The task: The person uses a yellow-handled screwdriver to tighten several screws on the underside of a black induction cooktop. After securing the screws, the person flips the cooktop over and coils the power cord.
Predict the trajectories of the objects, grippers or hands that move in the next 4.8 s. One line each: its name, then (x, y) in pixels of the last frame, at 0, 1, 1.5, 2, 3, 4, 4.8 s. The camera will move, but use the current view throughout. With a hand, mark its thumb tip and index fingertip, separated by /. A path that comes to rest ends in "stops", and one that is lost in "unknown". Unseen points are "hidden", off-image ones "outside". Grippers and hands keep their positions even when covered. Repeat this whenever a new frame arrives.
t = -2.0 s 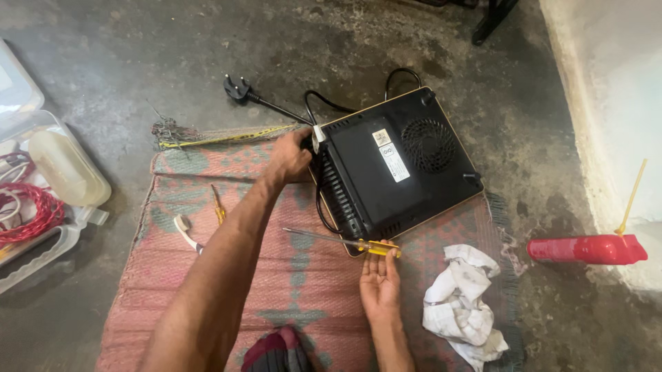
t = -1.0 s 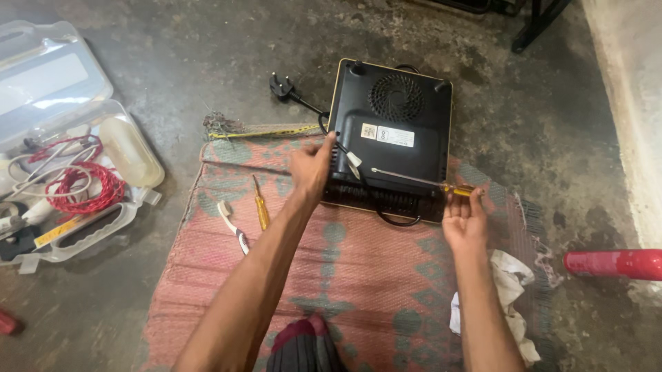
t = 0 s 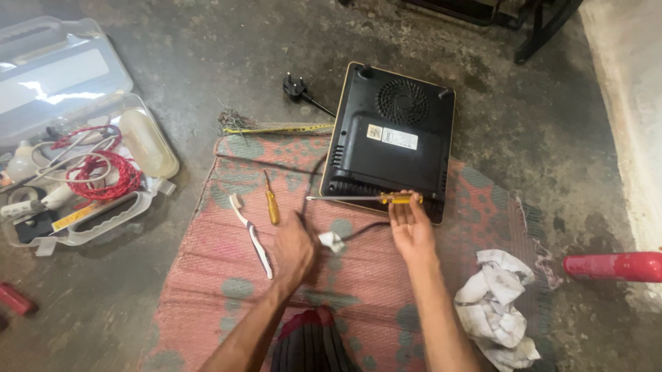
long yellow-handled screwdriver: (374, 198) (357, 207) (353, 222) (344, 231) (327, 224) (399, 173) (377, 187)
black power cord with plug: (305, 207) (310, 190) (307, 165) stops
left hand: (309, 221)/(302, 227) (319, 206)/(317, 203) (332, 190)/(332, 197) (328, 193)/(329, 197) (329, 195)/(323, 196) (330, 200)/(329, 194) (334, 202)/(335, 189)
right hand: (416, 198)/(413, 195) (385, 211)/(376, 211) (391, 225)/(385, 219) (383, 229)/(375, 225) (357, 210)/(349, 209) (425, 158)/(426, 148) (381, 174)/(386, 159)

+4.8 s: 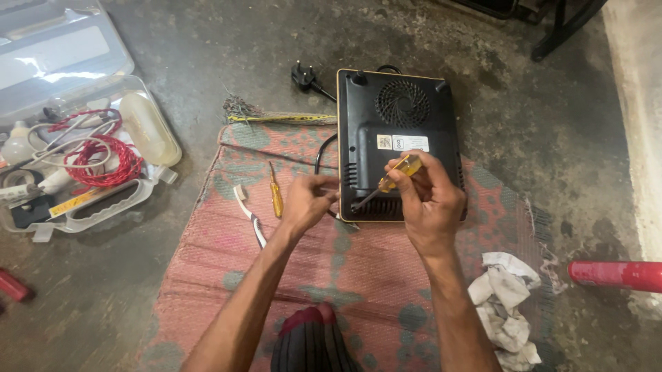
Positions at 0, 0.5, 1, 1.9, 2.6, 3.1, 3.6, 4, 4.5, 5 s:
long yellow-handled screwdriver: (388, 183) (384, 178) (386, 179) (371, 184) (370, 183) (375, 183) (373, 178) (370, 183) (372, 181) (379, 178)
left hand: (338, 195)/(340, 181) (377, 190)/(379, 175) (374, 192)/(374, 180) (374, 194)/(379, 174) (375, 196)/(381, 177) (371, 192)/(373, 172) (369, 195)/(381, 170) (375, 198)/(380, 179) (375, 187)/(384, 175) (374, 186)/(377, 170)
right hand: (393, 170)/(399, 155) (380, 178)/(391, 155) (382, 181)/(390, 156) (371, 188)/(375, 162) (372, 188)/(369, 171) (376, 190)/(372, 159) (369, 184)/(383, 159) (374, 182)/(367, 167) (375, 189)/(374, 158) (372, 183)/(388, 157)

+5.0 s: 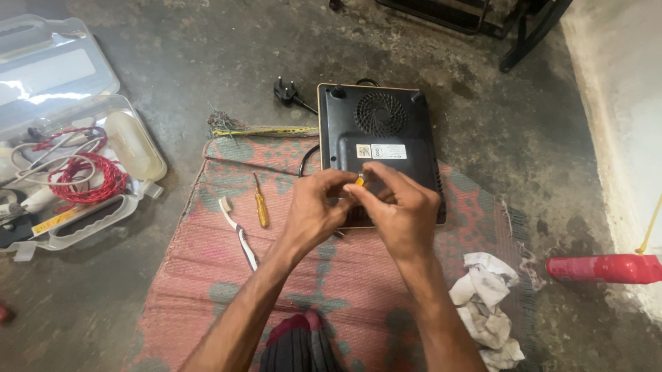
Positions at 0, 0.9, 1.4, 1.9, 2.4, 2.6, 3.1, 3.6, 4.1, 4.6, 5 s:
long yellow-handled screwdriver: (357, 184) (353, 193) (353, 188) (352, 188) (346, 187) (347, 188) (345, 189) (341, 190) (350, 191) stops
left hand: (354, 192)/(357, 178) (354, 203)/(360, 187) (347, 199)/(358, 184) (345, 202)/(357, 191) (340, 202)/(351, 196) (342, 203)/(354, 195) (348, 199)/(351, 191) (348, 196)/(349, 192) (344, 203)/(353, 195) (352, 199)/(355, 188) (347, 202)/(353, 188)
right hand: (350, 190)/(364, 164) (350, 194)/(345, 168) (345, 199)/(348, 165) (341, 192)/(350, 167) (339, 193)/(346, 163) (339, 200)/(346, 165) (342, 196)/(342, 170) (339, 196)/(337, 168) (335, 197)/(345, 171) (348, 194)/(339, 169) (339, 190)/(343, 167)

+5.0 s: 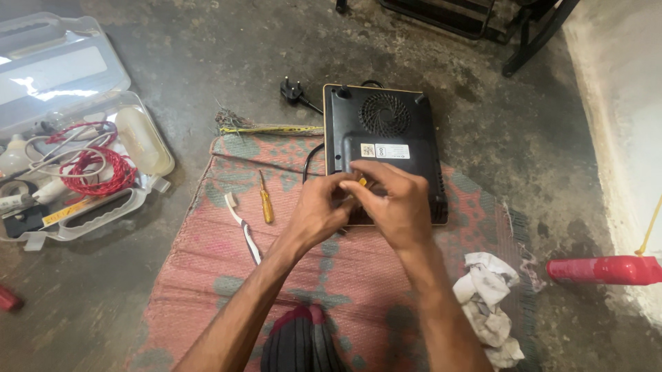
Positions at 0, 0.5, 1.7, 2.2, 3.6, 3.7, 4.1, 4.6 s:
right hand: (346, 185)/(350, 162) (357, 189)/(352, 161) (349, 199)/(345, 164) (347, 198)/(355, 163) (350, 189)/(359, 163) stops

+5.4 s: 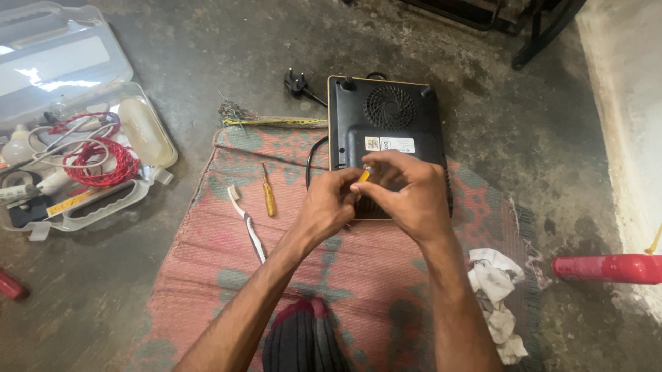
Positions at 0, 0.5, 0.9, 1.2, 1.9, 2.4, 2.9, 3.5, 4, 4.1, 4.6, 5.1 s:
long yellow-handled screwdriver: (363, 178) (358, 179) (357, 178) (359, 177) (364, 177) (364, 178) (362, 178) (364, 178) (364, 177) (368, 177) (412, 181) (454, 209)
left hand: (352, 193)/(365, 177) (353, 193)/(364, 182) (350, 194)/(364, 178) (354, 191)/(366, 175) (346, 196)/(364, 178) (350, 194)/(365, 178) (356, 195)/(367, 182) (354, 196)/(364, 186) (351, 194)/(363, 174) (351, 194)/(365, 172) (387, 198)/(392, 185) (350, 212)/(324, 187)
right hand: (356, 189)/(363, 157) (360, 185)/(366, 160) (363, 182)/(365, 158) (362, 183)/(368, 157) (357, 187)/(357, 157) (358, 191)/(354, 161) (358, 192)/(355, 157) (358, 190)/(356, 159) (353, 189)/(358, 160) (355, 186)/(366, 162) (428, 168)/(426, 163) (482, 198)/(478, 200)

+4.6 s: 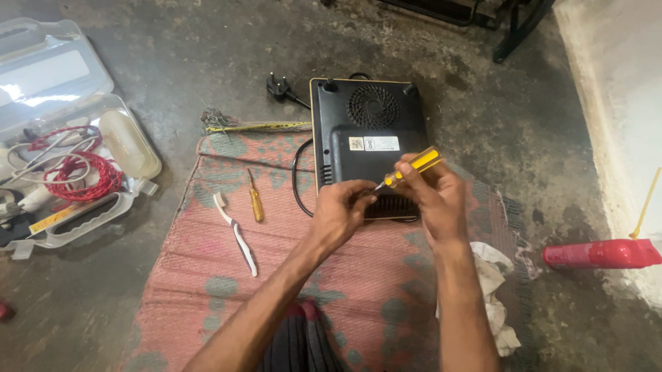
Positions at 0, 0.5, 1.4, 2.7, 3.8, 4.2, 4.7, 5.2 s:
black induction cooktop: (372, 148) (376, 146) (360, 139) (367, 140) stops
long yellow-handled screwdriver: (393, 179) (441, 204) (395, 202) (397, 184) (387, 186) (387, 182) (386, 184) (384, 187)
left hand: (371, 197)/(375, 184) (337, 213)/(310, 190) (307, 180)/(293, 167) (377, 206)/(381, 197) (372, 210)/(375, 213) (371, 210)/(377, 207) stops
right hand: (407, 165)/(406, 160) (468, 192)/(464, 194) (413, 185)/(407, 187) (389, 182)/(399, 170) (374, 190)/(392, 169) (376, 181)/(384, 165) (374, 187)/(379, 171) (379, 194)/(375, 170)

